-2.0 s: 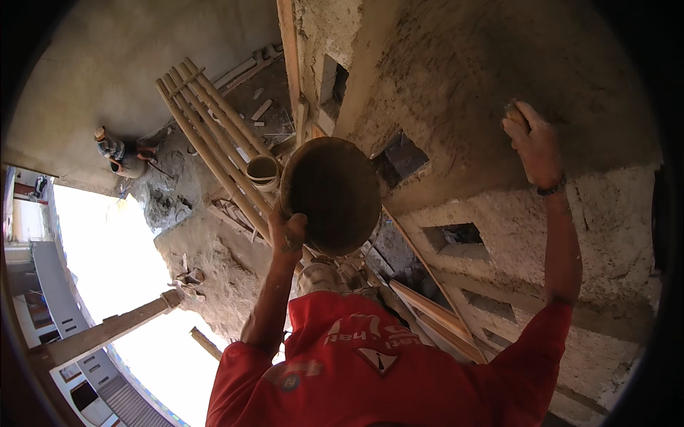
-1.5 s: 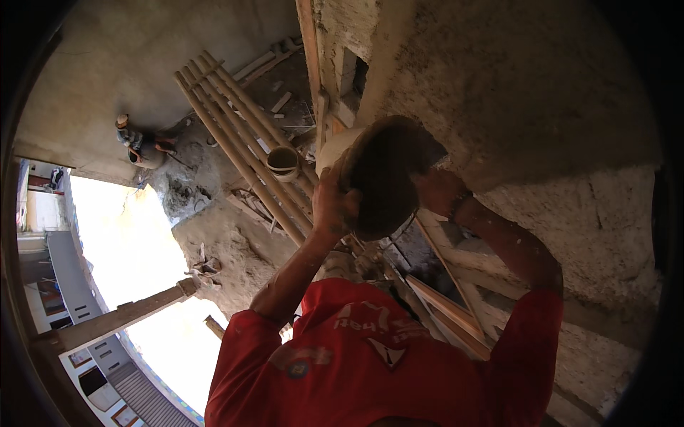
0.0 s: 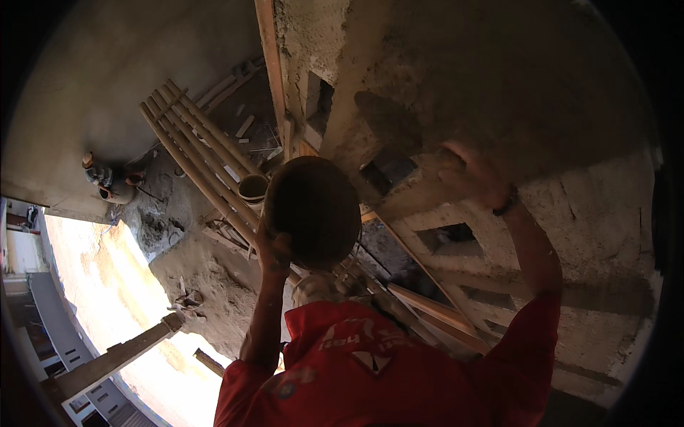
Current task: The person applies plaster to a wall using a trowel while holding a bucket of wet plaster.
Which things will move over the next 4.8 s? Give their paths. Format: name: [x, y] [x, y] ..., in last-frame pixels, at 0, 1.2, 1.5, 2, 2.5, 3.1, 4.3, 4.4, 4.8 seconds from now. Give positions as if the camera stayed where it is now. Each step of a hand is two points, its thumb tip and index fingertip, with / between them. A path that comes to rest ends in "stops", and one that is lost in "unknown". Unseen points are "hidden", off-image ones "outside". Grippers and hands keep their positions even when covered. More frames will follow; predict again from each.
large plaster-coated bucket: [311, 212] [375, 207] [347, 215] [360, 218] [391, 211] [377, 196] [361, 203] [370, 203] [376, 200]
wooden-handled trowel: [408, 133] [391, 213] [399, 233] [470, 186] [404, 222] [394, 196] [390, 233] [387, 224] [374, 220]
left hand: [287, 231]/[277, 202] [342, 221]/[338, 192] [322, 227]/[317, 204] [333, 230]/[327, 202] [372, 226]/[367, 187] [346, 214]/[337, 180] [333, 230]/[323, 198] [345, 230]/[332, 199] [343, 217]/[339, 181]
right hand: [443, 170]/[439, 146] [417, 238]/[417, 222] [447, 250]/[440, 228] [494, 222]/[493, 203] [416, 236]/[414, 226] [420, 225]/[420, 209] [399, 240]/[393, 243] [387, 230]/[384, 231] [394, 237]/[390, 220]

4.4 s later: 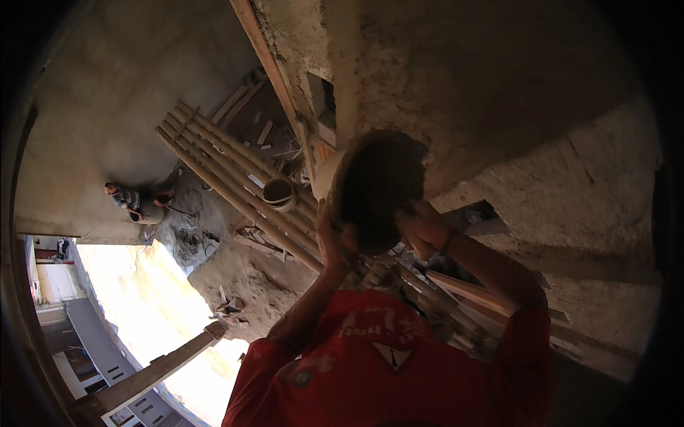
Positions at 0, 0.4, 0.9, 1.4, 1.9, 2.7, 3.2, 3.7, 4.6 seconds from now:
large plaster-coated bucket: [374, 191] [379, 188] [385, 193] [387, 189] [365, 175] [319, 192] [370, 181] [367, 173] [306, 185]
wooden-handled trowel: [398, 210] [384, 208] [436, 189] [399, 208] [395, 175] [520, 49] [402, 175] [375, 182] outside
left hand: [352, 221]/[337, 192] [347, 209]/[340, 175] [356, 214]/[348, 179] [361, 210]/[352, 172] [332, 199]/[322, 169] [294, 218]/[285, 188] [348, 206]/[334, 166] [333, 199]/[321, 163] [275, 215]/[266, 188]
right hand: [397, 217]/[396, 218] [406, 222]/[400, 206] [447, 204]/[444, 194] [408, 221]/[406, 211] [427, 196]/[428, 180] [525, 80]/[521, 63] [421, 186]/[418, 178] [404, 205]/[404, 187] [469, 3]/outside

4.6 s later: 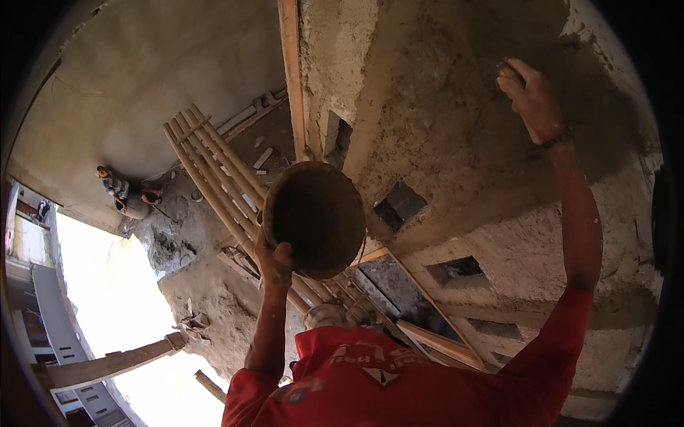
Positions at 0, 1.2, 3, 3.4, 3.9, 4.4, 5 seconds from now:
large plaster-coated bucket: [314, 220] [376, 204] [364, 202] [365, 206] [378, 210] [392, 214] [408, 239]
wooden-handled trowel: [495, 64] [376, 213] [369, 211] [385, 193] [393, 221] [410, 212] [408, 242]
left hand: [282, 243]/[275, 215] [344, 229]/[333, 191] [341, 238]/[326, 206] [330, 226]/[327, 192] [347, 229]/[339, 195] [366, 233]/[361, 192] [374, 259]/[370, 225]
right hand: [490, 83]/[491, 69] [397, 239]/[396, 220] [370, 228]/[371, 212] [407, 214]/[396, 200] [408, 237]/[402, 223] [425, 227]/[420, 215] [429, 263]/[431, 250]

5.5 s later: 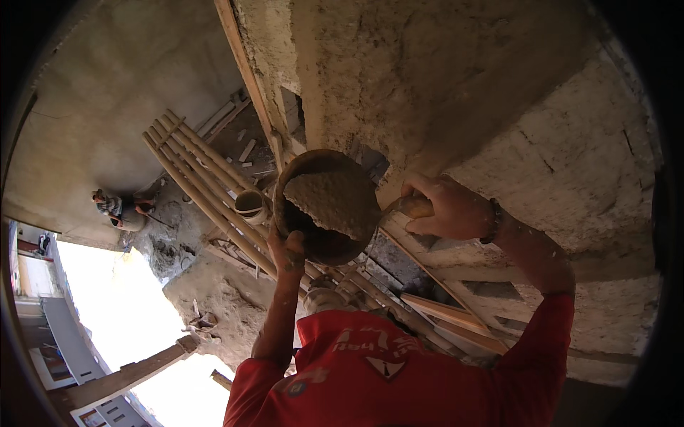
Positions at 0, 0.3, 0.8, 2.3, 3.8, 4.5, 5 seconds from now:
large plaster-coated bucket: [326, 207] [317, 209] [354, 217] [376, 204] [269, 208] [265, 211] [276, 208]
wooden-handled trowel: [351, 206] [406, 150] [401, 221] [389, 220] [374, 177] [425, 128] [458, 81]
left hand: [295, 231]/[289, 209] [294, 236]/[285, 215] [329, 240]/[320, 214] [360, 237]/[352, 193] [246, 233]/[238, 215] [242, 236]/[234, 212] [251, 232]/[245, 209]
right hand: [410, 222]/[407, 195] [463, 162]/[461, 140] [439, 223]/[435, 219] [389, 233]/[385, 225] [408, 192]/[405, 175] [446, 158]/[450, 140] [499, 125]/[499, 95]

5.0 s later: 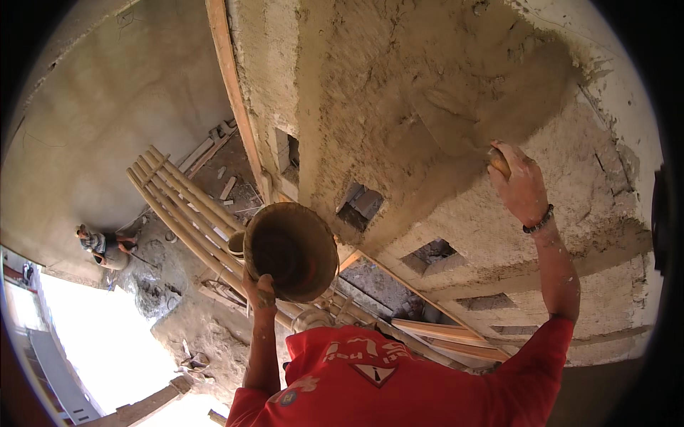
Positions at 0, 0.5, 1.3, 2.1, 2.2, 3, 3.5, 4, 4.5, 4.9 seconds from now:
large plaster-coated bucket: [291, 252] [290, 274] [342, 230] [351, 224] [353, 227] [355, 229] [365, 230] [366, 230] [384, 225] [382, 223]
wooden-handled trowel: [460, 133] [412, 110] [360, 247] [370, 237] [369, 230] [374, 241] [371, 223] [405, 230] [399, 225] [406, 201]
left hand: [268, 277]/[260, 255] [273, 301]/[262, 284] [327, 273]/[303, 250] [323, 252]/[310, 222] [325, 251]/[313, 222] [332, 252]/[319, 223] [345, 255]/[330, 226] [356, 254]/[331, 231] [367, 256]/[348, 225] [376, 248]/[351, 219]
right hand: [493, 168]/[493, 143] [461, 130]/[449, 113] [366, 256]/[359, 245] [389, 246]/[377, 237] [386, 240]/[376, 229] [392, 248]/[382, 237] [387, 246]/[384, 240] [416, 251]/[410, 237] [408, 245]/[404, 234] [416, 214]/[415, 206]

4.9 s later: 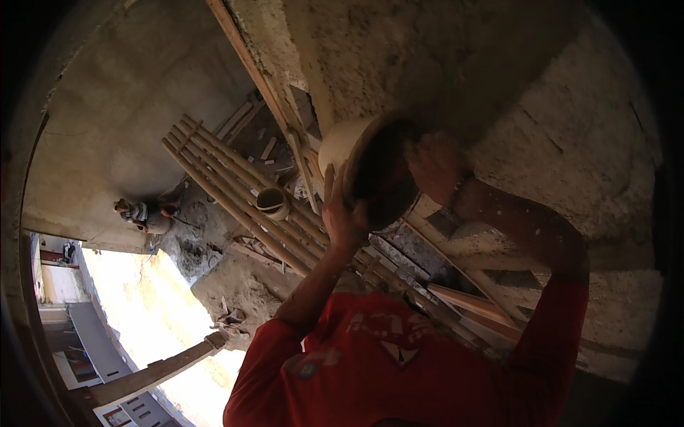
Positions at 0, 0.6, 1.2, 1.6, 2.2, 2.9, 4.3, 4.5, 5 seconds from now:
large plaster-coated bucket: [372, 171] [382, 173] [339, 160] [288, 176] [274, 211] [287, 207] [295, 211] [302, 212] [322, 224]
wooden-handled trowel: [406, 149] [405, 191] [359, 159] [325, 128] outside [332, 128] [444, 10] [378, 30] outside
left hand: [364, 198]/[340, 167] [370, 210]/[359, 168] [311, 196]/[297, 169] [268, 211]/[255, 190] [257, 238]/[248, 220] [266, 235]/[258, 216] [276, 236]/[268, 218] [285, 238]/[275, 221] [302, 251]/[291, 232]
right hand: [417, 164]/[418, 155] [408, 204]/[399, 193] [400, 192]/[397, 170] [401, 150]/[391, 114] outside [357, 148]/[362, 133] [485, 52]/[487, 27] [466, 75]/[457, 35] [511, 13]/[507, 3]

